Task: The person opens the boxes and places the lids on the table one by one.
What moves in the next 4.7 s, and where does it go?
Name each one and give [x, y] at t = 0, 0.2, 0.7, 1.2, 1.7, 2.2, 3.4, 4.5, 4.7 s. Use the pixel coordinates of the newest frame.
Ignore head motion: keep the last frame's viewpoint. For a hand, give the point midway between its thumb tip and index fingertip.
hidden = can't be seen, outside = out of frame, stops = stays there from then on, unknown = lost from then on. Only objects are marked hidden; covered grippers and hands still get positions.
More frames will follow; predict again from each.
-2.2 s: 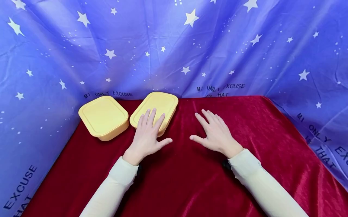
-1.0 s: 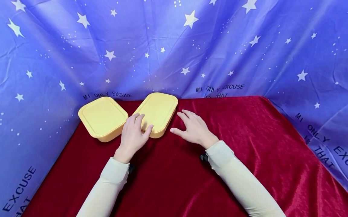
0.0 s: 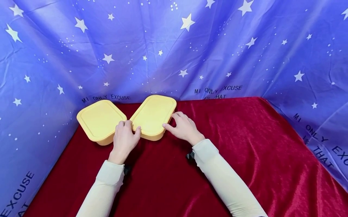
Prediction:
right hand: [171, 120] [171, 121] [169, 124] [168, 126] [169, 126] [169, 126] [171, 125] [175, 125] [176, 125]

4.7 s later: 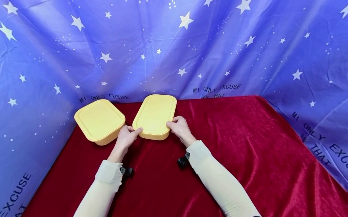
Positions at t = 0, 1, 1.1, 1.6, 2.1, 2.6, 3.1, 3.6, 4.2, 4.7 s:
yellow rectangular plastic box: [154, 137] [155, 137] [155, 137] [155, 136] [157, 136] [159, 137] [162, 137] [164, 138] [167, 138] [169, 138]
yellow rectangular plastic lid: [156, 114] [156, 114] [156, 114] [157, 113] [158, 114] [160, 114] [162, 114] [164, 115] [166, 115] [168, 115]
left hand: [142, 131] [143, 129] [142, 128] [144, 127] [145, 128] [147, 129] [150, 130] [152, 130] [155, 131] [156, 132]
right hand: [175, 124] [177, 123] [176, 122] [176, 122] [178, 121] [180, 121] [182, 121] [184, 121] [186, 121] [188, 121]

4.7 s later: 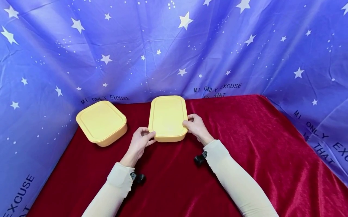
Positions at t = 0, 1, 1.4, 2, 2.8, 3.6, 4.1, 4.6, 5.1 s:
yellow rectangular plastic box: [170, 139] [174, 138] [176, 138] [178, 138] [182, 138] [186, 138] [190, 138] [192, 137] [196, 137]
yellow rectangular plastic lid: [169, 115] [173, 115] [175, 114] [176, 114] [180, 114] [185, 114] [188, 114] [191, 114] [194, 114]
left hand: [157, 132] [162, 131] [165, 132] [166, 131] [170, 132] [175, 131] [178, 131] [181, 131] [184, 131]
right hand: [189, 121] [194, 121] [196, 120] [198, 121] [202, 121] [206, 120] [210, 120] [213, 120] [215, 120]

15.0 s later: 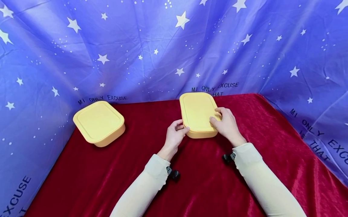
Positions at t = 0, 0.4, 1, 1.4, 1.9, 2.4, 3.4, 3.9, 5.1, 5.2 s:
yellow rectangular plastic box: [201, 134] [200, 135] [195, 135] stops
right hand: [219, 114] [208, 120] [202, 127] stops

